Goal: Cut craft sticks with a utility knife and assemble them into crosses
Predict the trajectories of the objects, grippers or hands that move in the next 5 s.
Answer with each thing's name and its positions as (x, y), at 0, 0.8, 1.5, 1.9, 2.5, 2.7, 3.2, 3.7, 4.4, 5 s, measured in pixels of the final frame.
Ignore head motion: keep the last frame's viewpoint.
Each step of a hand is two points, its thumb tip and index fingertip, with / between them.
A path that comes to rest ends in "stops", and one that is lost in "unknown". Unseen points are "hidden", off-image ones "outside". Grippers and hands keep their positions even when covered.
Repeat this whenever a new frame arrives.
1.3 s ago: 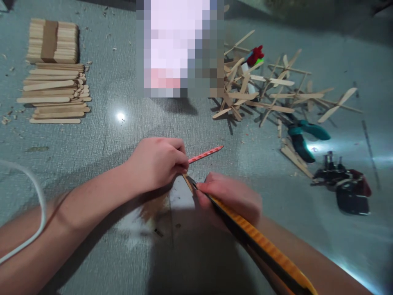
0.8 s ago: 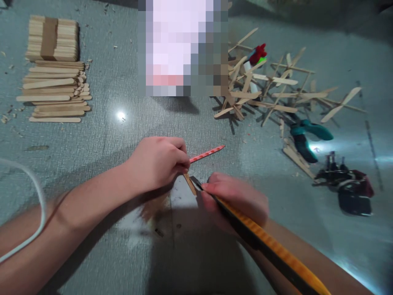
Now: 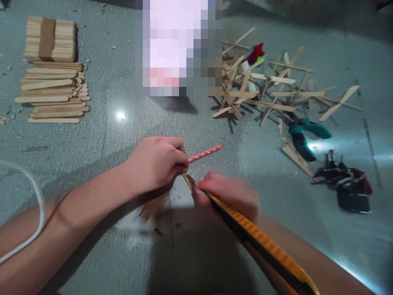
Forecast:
yellow and black utility knife: (252, 237) (253, 236) (254, 236) (266, 236) (258, 237) (263, 237) (258, 237) (258, 236) (259, 236) (264, 235)
right hand: (196, 188)/(194, 196) (196, 186)/(195, 194) (192, 189)/(196, 199) (204, 189)/(201, 195) (197, 190)/(195, 197) (203, 190)/(199, 196) (198, 189)/(195, 194) (194, 189)/(196, 198) (196, 188)/(195, 196) (197, 188)/(200, 200)

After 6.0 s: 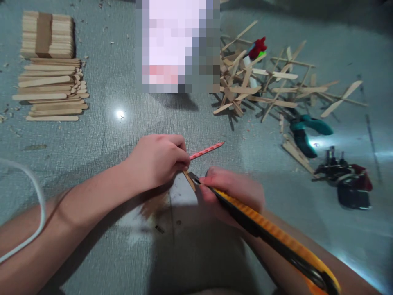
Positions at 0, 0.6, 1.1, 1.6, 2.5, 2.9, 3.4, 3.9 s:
yellow and black utility knife: (264, 229) (264, 230) (284, 227) (281, 199) (263, 204) (256, 207) (246, 208) (231, 184)
flat wooden craft stick: (189, 179) (188, 178) (189, 179) (207, 166) (216, 167) (208, 168) (207, 172) (197, 163)
left hand: (181, 164)/(185, 171) (180, 163)/(184, 170) (182, 163)/(184, 169) (198, 177)/(194, 179) (197, 166)/(207, 164) (193, 165)/(197, 168) (199, 167)/(197, 167) (182, 143)/(185, 144)
right hand: (197, 185)/(199, 196) (197, 185)/(199, 198) (215, 185)/(211, 187) (233, 163)/(237, 158) (226, 163)/(235, 162) (219, 168)/(227, 165) (212, 173)/(219, 173) (211, 165)/(215, 160)

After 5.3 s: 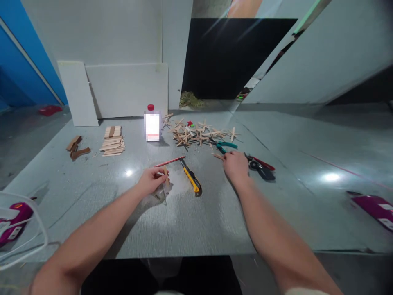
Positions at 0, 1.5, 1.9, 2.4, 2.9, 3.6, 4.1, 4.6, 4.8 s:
narrow wooden stick: hidden (177, 172) (177, 173) (177, 174) (178, 173) (207, 155) (221, 163) stops

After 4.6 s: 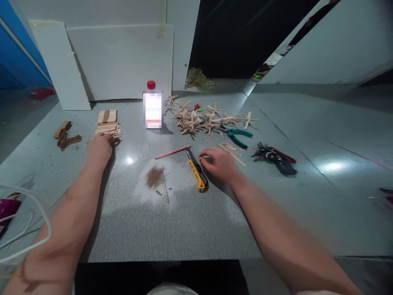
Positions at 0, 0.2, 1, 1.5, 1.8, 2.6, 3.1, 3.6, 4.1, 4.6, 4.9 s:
narrow wooden stick: hidden hidden (180, 171) (187, 167) (188, 159) (185, 170) (186, 173) (185, 173) (185, 170) stops
left hand: (116, 142)/(111, 137) (114, 141)/(108, 137) (183, 174)/(180, 177) (178, 165)/(180, 167) (176, 165)/(178, 162) (180, 172)/(185, 168) (180, 175)/(178, 170) (180, 175)/(176, 171) (179, 172)/(176, 169) stops
right hand: (202, 158)/(200, 160) (201, 159)/(199, 161) (183, 177)/(182, 172) (193, 164)/(199, 166) (191, 168)/(193, 165) (185, 173)/(180, 175) (184, 176)/(178, 177) (181, 175)/(176, 177) (182, 171)/(177, 175) stops

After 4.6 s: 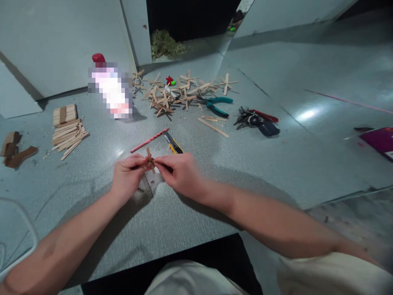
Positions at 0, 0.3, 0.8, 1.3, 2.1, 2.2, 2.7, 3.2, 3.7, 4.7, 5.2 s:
yellow and black utility knife: (174, 146) (174, 146) (174, 146) (174, 146) (174, 146) (174, 146) (163, 152) (140, 143) (140, 150) (141, 163) (140, 168)
flat wooden craft stick: (150, 160) (151, 160) (152, 158) (152, 160) (150, 162) (151, 158) (151, 168) (154, 176) stops
narrow wooden stick: (157, 162) (158, 162) (159, 161) (170, 146) hidden hidden hidden hidden (184, 151) stops
left hand: (153, 165)/(151, 163) (154, 165)/(152, 164) (154, 161)/(152, 156) (155, 163)/(153, 159) (152, 168)/(158, 156) (151, 167)/(159, 157) (147, 159)/(150, 158) (150, 163)/(155, 161) (159, 177)/(153, 162) (161, 184)/(154, 162) (161, 184)/(153, 162)
right hand: (154, 165)/(152, 172) (156, 165)/(154, 171) (155, 163)/(153, 168) (167, 147)/(165, 149) (178, 146)/(187, 139) (180, 147)/(187, 141) (172, 162)/(172, 146) (173, 171)/(169, 140) unknown

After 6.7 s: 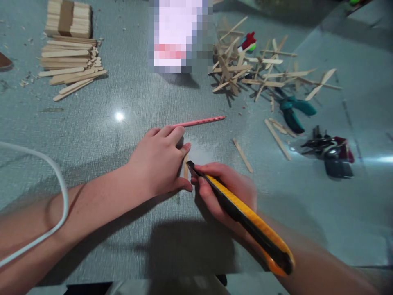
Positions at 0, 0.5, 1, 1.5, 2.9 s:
yellow and black utility knife: (243, 215) (236, 215) (235, 222) (234, 222) (253, 220)

